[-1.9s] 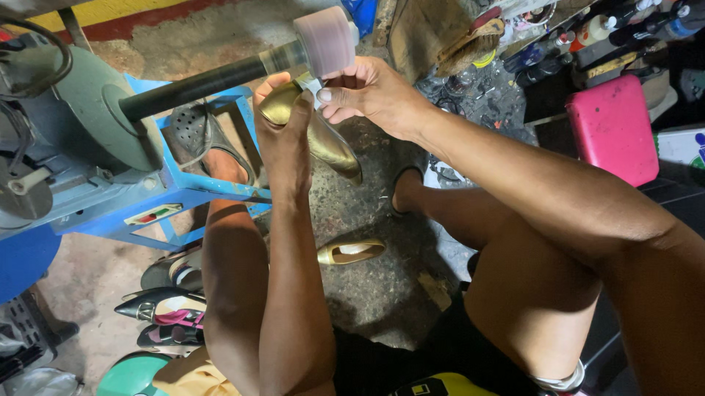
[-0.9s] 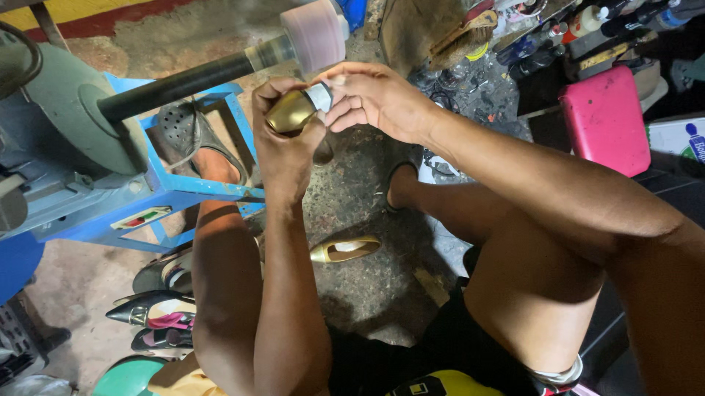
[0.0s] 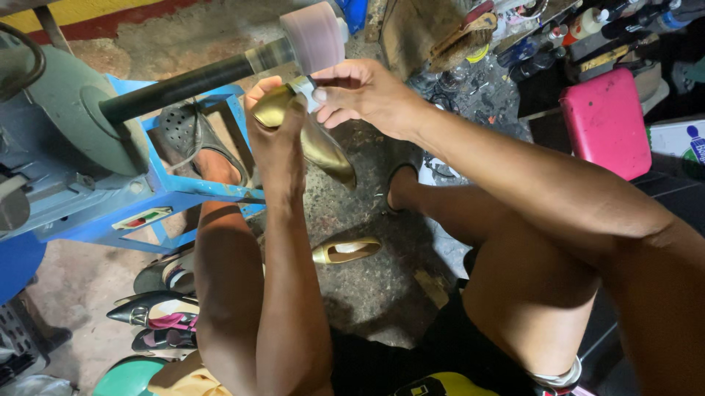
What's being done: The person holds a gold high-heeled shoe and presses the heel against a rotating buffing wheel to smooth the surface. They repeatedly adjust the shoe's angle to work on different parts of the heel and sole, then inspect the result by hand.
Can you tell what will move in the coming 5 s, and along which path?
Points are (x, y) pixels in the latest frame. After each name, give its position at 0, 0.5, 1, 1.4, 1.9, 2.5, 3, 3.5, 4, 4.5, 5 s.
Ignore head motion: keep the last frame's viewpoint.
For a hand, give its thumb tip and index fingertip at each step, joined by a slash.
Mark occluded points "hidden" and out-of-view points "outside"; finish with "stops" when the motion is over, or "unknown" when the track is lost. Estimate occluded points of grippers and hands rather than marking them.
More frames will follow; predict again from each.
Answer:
gold high-heeled shoe: (312, 136) (305, 134) (305, 135) (305, 132) (283, 111) (293, 117) (295, 118) (305, 136) stops
left hand: (301, 99)/(278, 80) (287, 92)/(267, 78) (291, 96)/(267, 79) (298, 105)/(270, 81) (310, 111)/(278, 78) (320, 129)/(294, 92) (320, 128)/(293, 91) (290, 98)/(267, 81) (282, 93)/(267, 82) (280, 89)/(269, 81) (288, 98)/(270, 83)
right hand: (319, 95)/(309, 84) (310, 89)/(303, 87) (311, 94)/(303, 87) (315, 97)/(304, 85) (322, 98)/(309, 83) (331, 97)/(318, 93) (332, 98)/(316, 93) (310, 94)/(302, 89) (305, 90)/(301, 91) (305, 86)/(303, 87) (311, 93)/(304, 91)

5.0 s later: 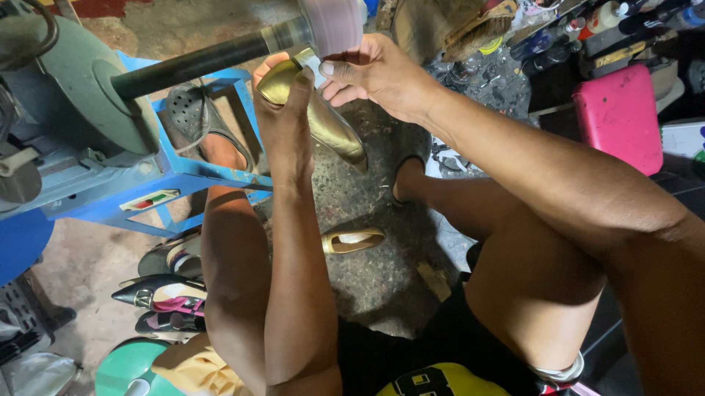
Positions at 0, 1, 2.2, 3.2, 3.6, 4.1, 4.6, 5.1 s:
gold high-heeled shoe: (319, 114) (318, 112) (307, 94) (337, 110) (387, 158) (425, 160) (430, 148) (415, 146)
left hand: (304, 74)/(285, 58) (311, 79)/(288, 56) (340, 104)/(310, 63) (363, 131)/(345, 79) (412, 189)/(408, 141) (451, 207)/(457, 154) (456, 198)/(462, 141) (446, 176)/(449, 113)
right hand: (328, 70)/(320, 68) (329, 73)/(320, 65) (348, 78)/(333, 64) (387, 116)/(367, 86) (438, 187)/(432, 139) (476, 203)/(485, 159) (483, 200)/(493, 155) (479, 173)/(478, 135)

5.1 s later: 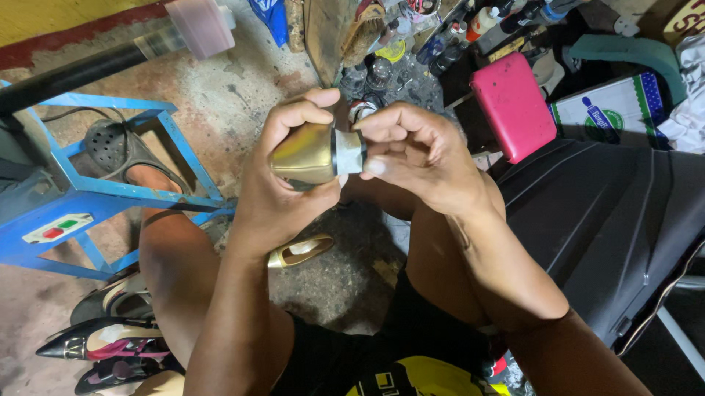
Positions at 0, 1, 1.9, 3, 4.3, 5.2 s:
gold high-heeled shoe: (307, 154) (318, 153) (318, 159) (306, 146) (187, 98) (190, 93)
left hand: (342, 175)/(323, 119) (336, 167)/(321, 116) (340, 175)/(325, 128) (340, 183)/(302, 109) (156, 86)/(185, 76) (151, 74)/(177, 68)
right hand: (370, 166)/(360, 134) (373, 169)/(354, 131) (370, 170)/(351, 138) (354, 167)/(341, 134) (226, 90)/(216, 81) (226, 85)/(217, 77)

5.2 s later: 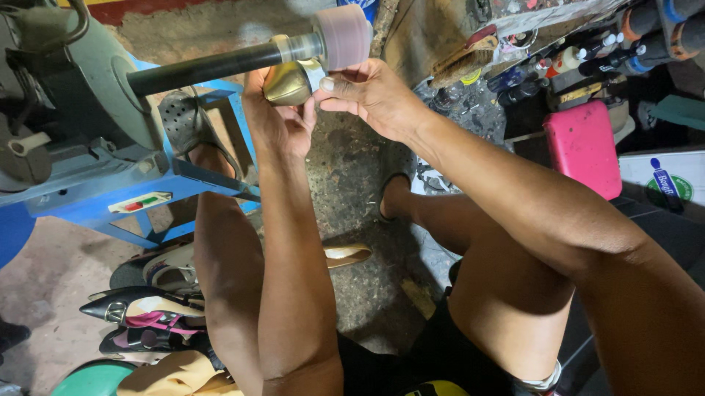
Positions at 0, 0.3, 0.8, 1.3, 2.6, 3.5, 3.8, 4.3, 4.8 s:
left hand: (261, 56)/(285, 55) (263, 58)/(286, 57) (267, 63)/(291, 59) (270, 66)/(291, 61) (262, 67)/(288, 67) (262, 67)/(287, 65) (263, 71)/(289, 67) (266, 74)/(291, 71) (285, 79)/(301, 66)
right hand: (328, 83)/(319, 73) (329, 86)/(320, 73) (333, 88)/(324, 73) (334, 85)/(326, 74) (337, 89)/(327, 74) (336, 88)/(327, 74) (336, 91)/(326, 76) (340, 94)/(328, 76) (346, 85)/(333, 82)

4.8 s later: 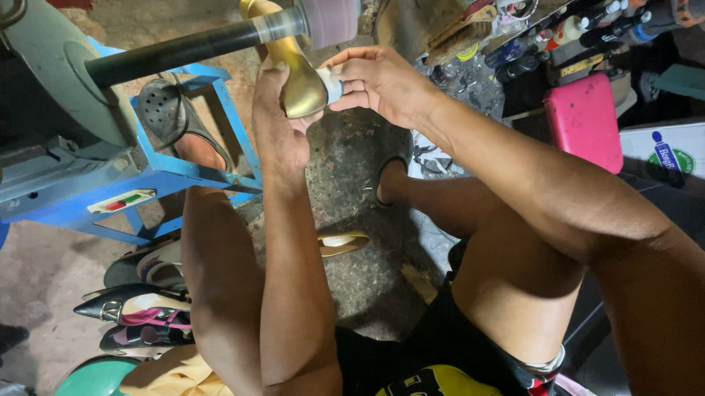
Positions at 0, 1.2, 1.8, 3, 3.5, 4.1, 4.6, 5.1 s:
left hand: (273, 65)/(290, 51) (245, 51)/(279, 50) (246, 47)/(276, 48) (248, 50)/(282, 47) (249, 52)/(284, 47) (269, 74)/(293, 63) (278, 88)/(292, 57) (259, 72)/(282, 52)
right hand: (338, 69)/(324, 66) (323, 58)/(315, 56) (324, 64)/(314, 54) (334, 68)/(320, 55) (336, 72)/(321, 58) (354, 71)/(326, 67) (341, 83)/(332, 81) (332, 92)/(317, 67)

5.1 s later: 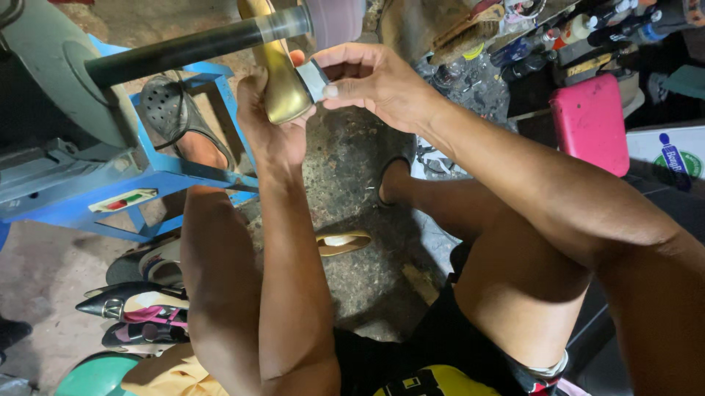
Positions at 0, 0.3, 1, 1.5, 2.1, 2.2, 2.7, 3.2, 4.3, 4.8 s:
gold high-heeled shoe: (279, 68) (278, 65) (277, 61) (275, 62) (281, 64) (287, 71) (400, 190) (508, 276) (462, 242) (440, 237)
left hand: (254, 70)/(278, 50) (248, 57)/(273, 44) (243, 50)/(274, 37) (241, 48)/(268, 43) (249, 63)/(284, 48) (259, 83)/(298, 71) (393, 259)/(396, 189) outside/(495, 274) (461, 336)/(450, 231) (450, 344)/(426, 225)
right hand: (329, 89)/(313, 64) (330, 72)/(318, 55) (330, 69)/(317, 50) (325, 63)/(316, 52) (338, 75)/(321, 54) (346, 82)/(331, 75) (439, 259)/(425, 239) (519, 350)/(514, 326) (512, 327)/(502, 290) (484, 312)/(475, 286)

